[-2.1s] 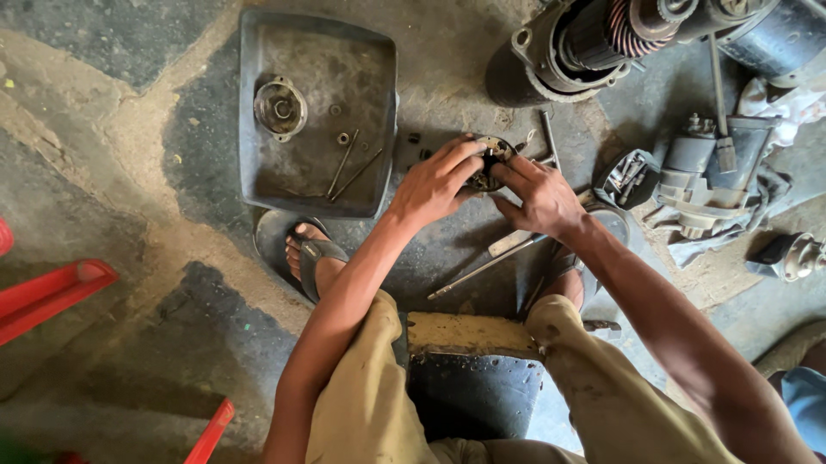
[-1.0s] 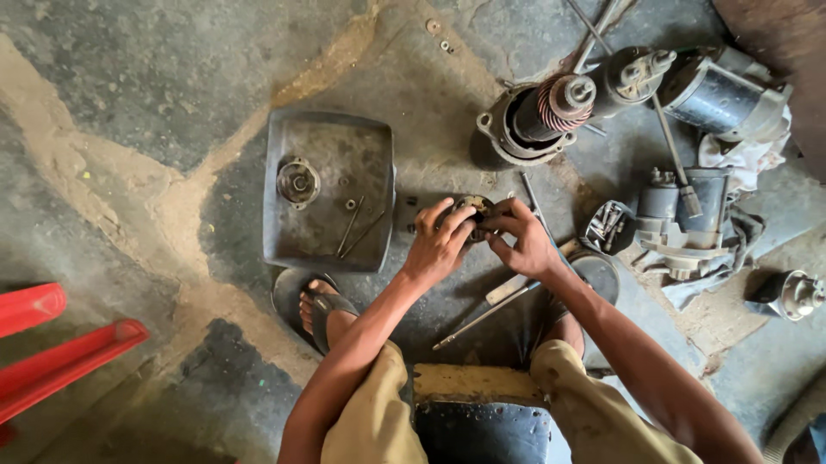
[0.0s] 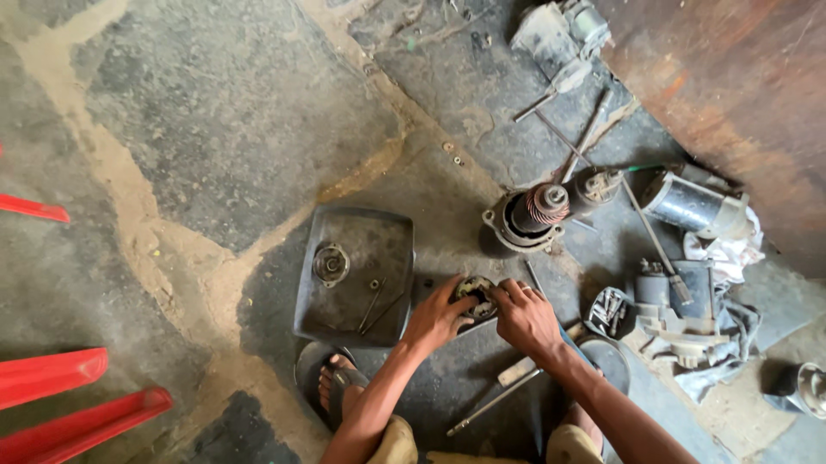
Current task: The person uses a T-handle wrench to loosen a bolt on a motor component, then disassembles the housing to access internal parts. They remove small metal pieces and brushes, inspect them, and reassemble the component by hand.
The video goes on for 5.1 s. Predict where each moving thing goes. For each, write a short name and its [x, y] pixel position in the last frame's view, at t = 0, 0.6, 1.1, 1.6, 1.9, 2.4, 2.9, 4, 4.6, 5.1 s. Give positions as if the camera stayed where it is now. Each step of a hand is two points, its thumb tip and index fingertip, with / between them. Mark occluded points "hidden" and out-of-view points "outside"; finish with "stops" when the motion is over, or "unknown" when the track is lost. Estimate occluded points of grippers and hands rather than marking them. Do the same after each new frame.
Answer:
left hand: [469, 322]/[475, 301] [459, 310]/[478, 294] [476, 323]/[481, 299] [484, 324]/[482, 298] [482, 320]/[480, 294] [482, 313]/[482, 288] [475, 311]/[483, 289] [477, 317]/[497, 297] [489, 317]/[496, 298] [486, 322]/[488, 305]
right hand: [504, 308]/[491, 292] [494, 300]/[490, 285] [498, 301]/[495, 287] [496, 302]/[494, 288] [495, 303]/[492, 288] [485, 293]/[486, 276] [484, 294]/[485, 278] [448, 293]/[443, 282] [429, 249]/[423, 250] [475, 248]/[465, 241]

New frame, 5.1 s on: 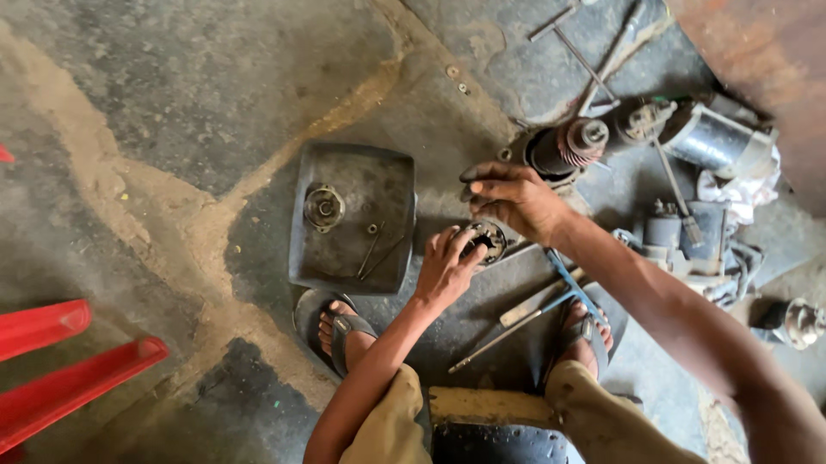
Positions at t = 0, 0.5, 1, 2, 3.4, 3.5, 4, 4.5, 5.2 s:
left hand: [485, 261]/[487, 244] [481, 266]/[483, 250] [483, 270]/[481, 255] [480, 270]/[481, 251] [463, 272]/[473, 253] [460, 271]/[472, 255] [461, 266]/[444, 241] [486, 266]/[460, 219] [466, 274]/[454, 260]
right hand: [479, 186]/[468, 178] [514, 232]/[506, 228] [506, 241]/[497, 230] [510, 249]/[494, 240] [472, 275]/[484, 252] [471, 274]/[482, 254] [465, 271]/[477, 254] [477, 273]/[478, 262] [499, 245]/[479, 243]

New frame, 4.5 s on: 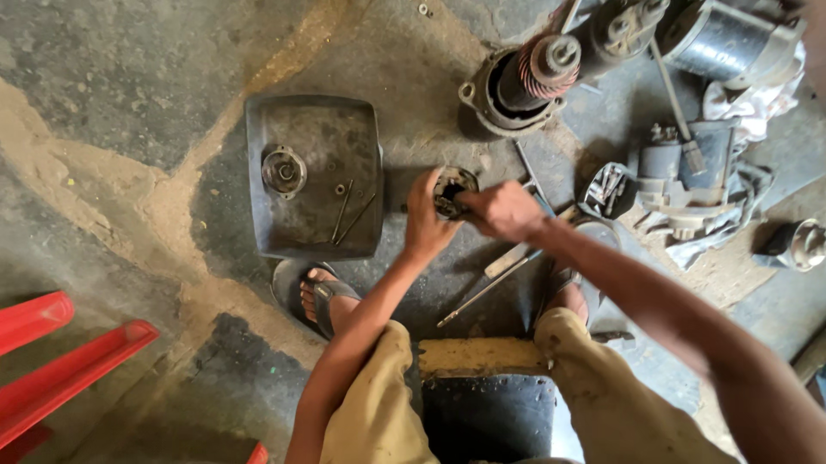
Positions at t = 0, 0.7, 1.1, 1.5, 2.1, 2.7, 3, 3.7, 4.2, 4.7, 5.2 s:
round metal brush holder plate: [454, 192] [450, 192] [451, 193] [448, 193] [447, 185] [448, 184] [450, 188] [447, 193] [447, 193] [447, 193] [443, 178]
left hand: [472, 210]/[439, 161] [451, 221]/[437, 207] [450, 212]/[445, 201] [452, 213]/[446, 199] [456, 208]/[447, 188] [459, 206]/[450, 188] [460, 209]/[452, 192] [458, 218]/[461, 198] [449, 218]/[441, 203] [426, 215]/[418, 198] [442, 204]/[431, 189]
right hand: [463, 218]/[463, 206] [484, 186]/[462, 186] [484, 188]/[464, 187] [485, 191]/[465, 188] [481, 193]/[459, 187] [476, 199]/[452, 183] [501, 181]/[482, 163] [471, 211]/[455, 178] [462, 216]/[442, 191] [456, 213]/[447, 197] [462, 194]/[447, 180]

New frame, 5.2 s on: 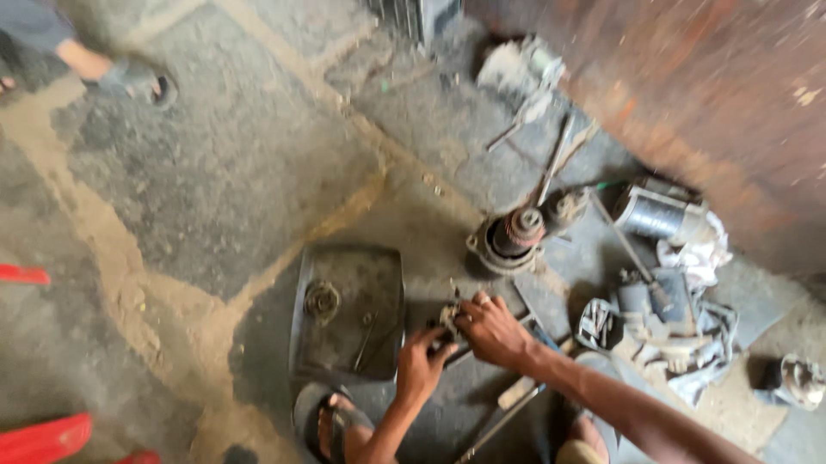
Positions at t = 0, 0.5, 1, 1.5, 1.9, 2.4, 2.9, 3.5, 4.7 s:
right hand: [472, 336]/[458, 323] [467, 333]/[462, 322] [465, 330]/[460, 321] [470, 334]/[463, 323] [472, 337]/[463, 323] [472, 338]/[463, 325] [466, 339]/[462, 328] [467, 336]/[464, 322] [476, 349]/[470, 336]

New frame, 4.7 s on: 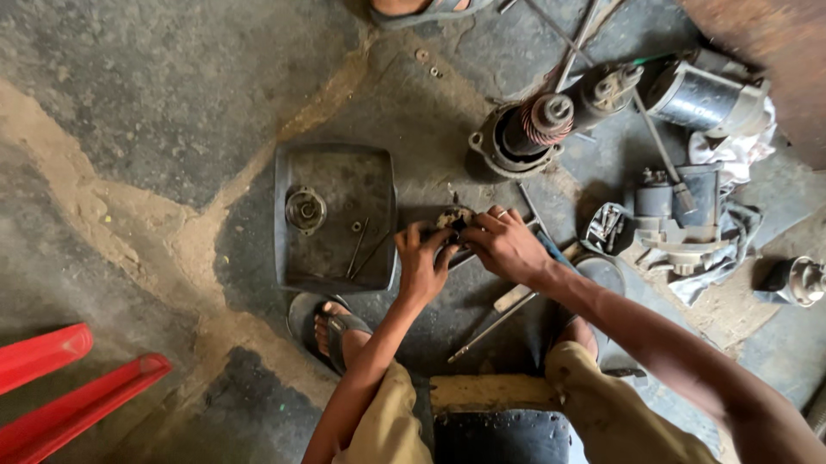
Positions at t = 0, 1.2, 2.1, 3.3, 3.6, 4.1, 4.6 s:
left hand: [453, 247]/[452, 230] [454, 256]/[452, 239] [455, 257]/[452, 239] [446, 262]/[444, 246] [445, 261]/[447, 245] stops

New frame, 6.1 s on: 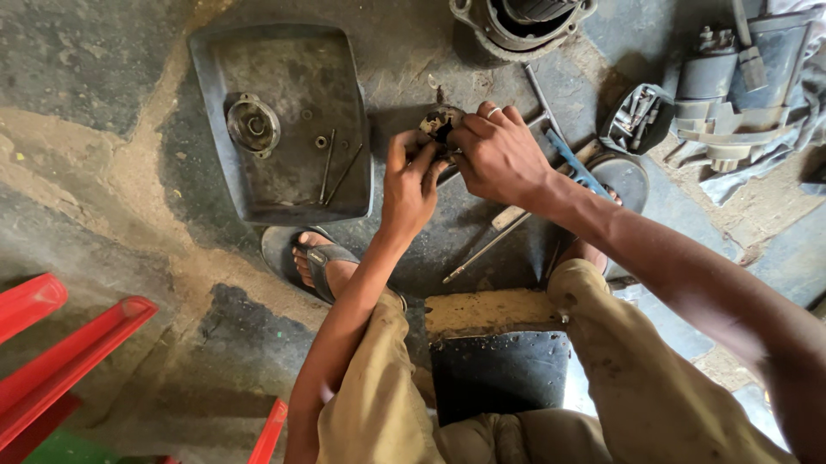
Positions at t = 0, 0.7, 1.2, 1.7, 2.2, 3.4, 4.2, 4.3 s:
left hand: [441, 162]/[437, 144] [443, 160]/[440, 142] [450, 157]/[441, 144] [449, 153]/[442, 144] [449, 184]/[436, 132] [458, 159]/[444, 138] [451, 164]/[448, 141] [459, 165]/[448, 142]

